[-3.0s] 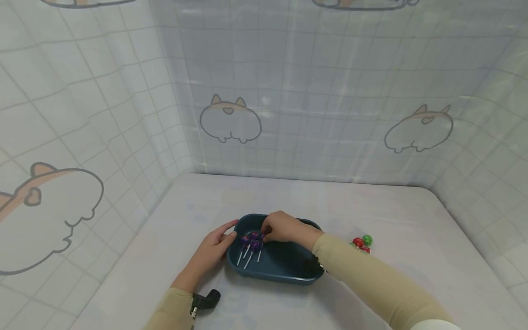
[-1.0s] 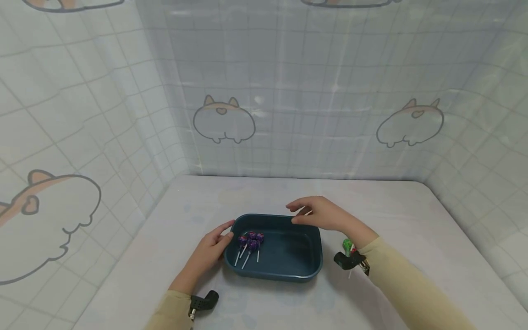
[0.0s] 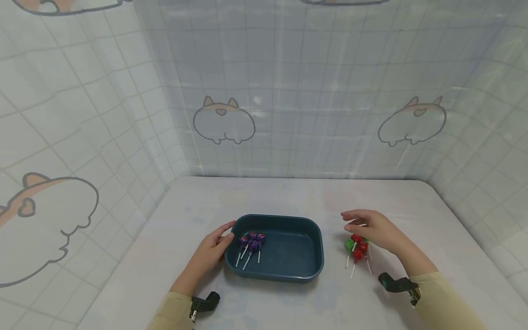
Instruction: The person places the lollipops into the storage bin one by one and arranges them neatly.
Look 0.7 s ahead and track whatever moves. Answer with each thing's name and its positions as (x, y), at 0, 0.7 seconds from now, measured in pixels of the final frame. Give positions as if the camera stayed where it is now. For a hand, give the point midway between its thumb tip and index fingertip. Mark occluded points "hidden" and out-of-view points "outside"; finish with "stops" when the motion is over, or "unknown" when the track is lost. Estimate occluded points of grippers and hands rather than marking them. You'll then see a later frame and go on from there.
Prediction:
right hand: (338, 225) (358, 227)

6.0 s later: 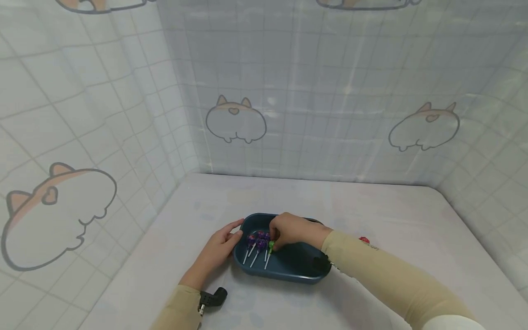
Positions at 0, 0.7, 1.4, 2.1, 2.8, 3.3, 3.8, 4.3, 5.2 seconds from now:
green lollipop: hidden hidden (357, 251) (357, 251) (357, 251) (357, 251) (356, 249) (355, 235) (356, 227)
right hand: (266, 248) (267, 240) (308, 219) (351, 226) (348, 237) (347, 246) (345, 250) (345, 233) (348, 224)

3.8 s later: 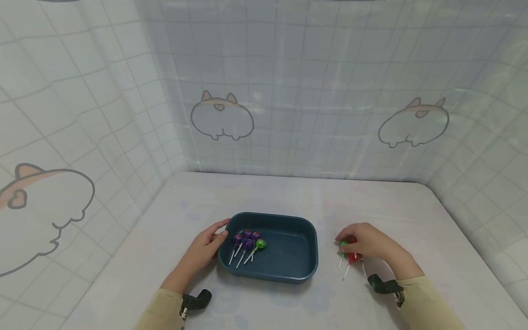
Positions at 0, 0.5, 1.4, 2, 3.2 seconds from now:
green lollipop: (343, 248) (341, 234) (343, 226) (333, 219) (272, 234)
right hand: (332, 249) (332, 232) (335, 223) (324, 218) (264, 233)

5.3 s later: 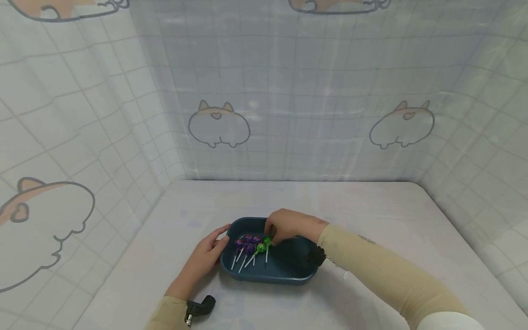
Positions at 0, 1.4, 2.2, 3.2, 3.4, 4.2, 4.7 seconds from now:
red lollipop: hidden (353, 243) (353, 243) (350, 243) (350, 232) (352, 226) (336, 223)
right hand: (262, 242) (313, 223) (344, 229) (339, 240) (342, 232) (342, 224) (326, 221)

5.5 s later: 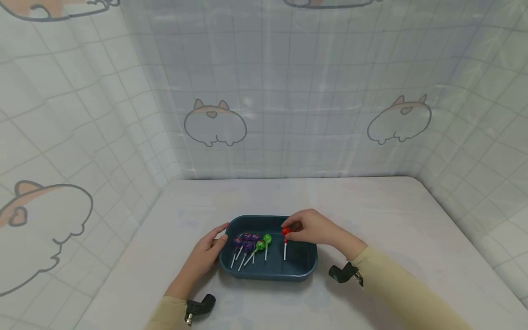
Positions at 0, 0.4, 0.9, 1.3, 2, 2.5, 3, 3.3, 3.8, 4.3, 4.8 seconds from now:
red lollipop: (285, 236) (277, 244) (275, 248) stops
right hand: (278, 235) (269, 243) (267, 248) (266, 250) (265, 250) (266, 245) (288, 231) (302, 228) (324, 226) (343, 232) (347, 240)

